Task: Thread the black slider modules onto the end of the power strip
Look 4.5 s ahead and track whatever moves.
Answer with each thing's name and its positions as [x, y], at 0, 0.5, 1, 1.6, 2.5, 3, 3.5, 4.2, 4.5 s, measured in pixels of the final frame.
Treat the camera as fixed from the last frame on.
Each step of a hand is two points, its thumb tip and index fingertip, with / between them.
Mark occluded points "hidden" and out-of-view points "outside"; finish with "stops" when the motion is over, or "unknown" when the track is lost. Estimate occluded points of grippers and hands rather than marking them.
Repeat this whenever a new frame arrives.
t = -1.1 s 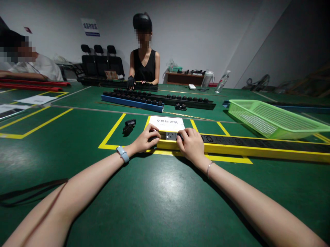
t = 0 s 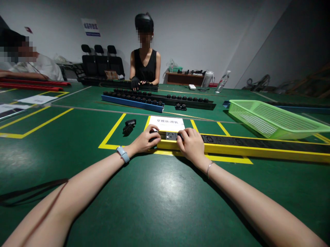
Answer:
black socket slider module: [154, 136] [154, 136] [154, 137] [155, 137] [159, 136] [160, 137] [162, 136] stops
left hand: [160, 139]/[160, 140] [160, 138]/[161, 139] [160, 139]/[162, 139] [162, 144]/[158, 134] [160, 138]/[163, 134] [162, 144]/[165, 132] [163, 144]/[163, 138] stops

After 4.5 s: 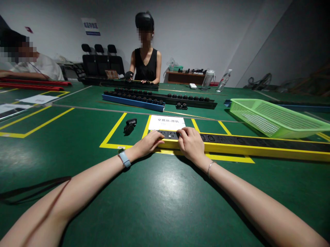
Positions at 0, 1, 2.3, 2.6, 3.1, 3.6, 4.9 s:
left hand: [163, 142]/[164, 139] [165, 142]/[160, 139] [161, 143]/[158, 148] [161, 143]/[158, 148] [162, 143]/[160, 148] [163, 143]/[159, 148] [166, 144]/[154, 148]
right hand: [180, 137]/[178, 132] [171, 142]/[168, 134] [159, 138]/[162, 139] [160, 138]/[163, 139] [162, 137]/[164, 139] [163, 136]/[163, 139] [176, 135]/[176, 139]

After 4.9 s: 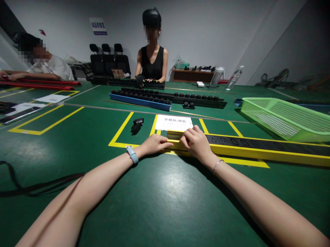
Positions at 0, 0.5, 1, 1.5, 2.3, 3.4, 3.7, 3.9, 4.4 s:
black slider module with square outlet: [136, 128] [136, 128] [136, 128] [140, 124] [156, 130] [159, 131] [160, 130] [159, 130] [157, 128]
left hand: [173, 145]/[161, 148] [160, 128]/[162, 129] [144, 125]/[136, 116] [143, 127]/[145, 118] [157, 128]/[161, 127] [164, 136]/[162, 125] [164, 135]/[161, 125] [163, 134]/[161, 125] [164, 131]/[158, 123]
right hand: [183, 136]/[184, 140] [177, 137]/[181, 136] [180, 140]/[175, 141] stops

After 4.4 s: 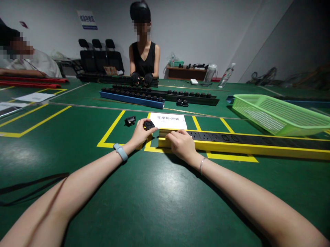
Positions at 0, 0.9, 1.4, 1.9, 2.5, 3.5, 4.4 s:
black slider module with square outlet: [148, 126] [155, 131] [156, 132] stops
left hand: [156, 129]/[151, 121] [163, 136]/[162, 127] [163, 136]/[163, 129] [162, 136]/[162, 130] stops

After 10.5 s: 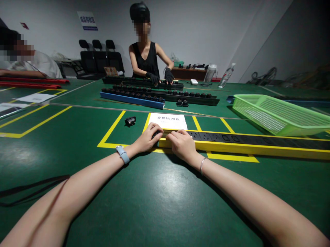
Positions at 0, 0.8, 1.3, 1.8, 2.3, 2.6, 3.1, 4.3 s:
black slider module with square outlet: [155, 134] [155, 134] [156, 133] [156, 133] [157, 134] [157, 134] [157, 135] [162, 134]
left hand: [162, 134]/[164, 133] [162, 134]/[164, 133] [161, 133]/[161, 125] [160, 133]/[161, 127] [157, 130]/[158, 127] [157, 129]/[158, 127] [156, 127]/[158, 127] [159, 132]/[160, 132]
right hand: [171, 138]/[169, 141] [171, 138]/[169, 141] [170, 138]/[169, 141] [171, 138]/[169, 141] [171, 138]/[169, 141] [171, 138]/[169, 141] [172, 138]/[169, 141] [170, 137]/[165, 135]

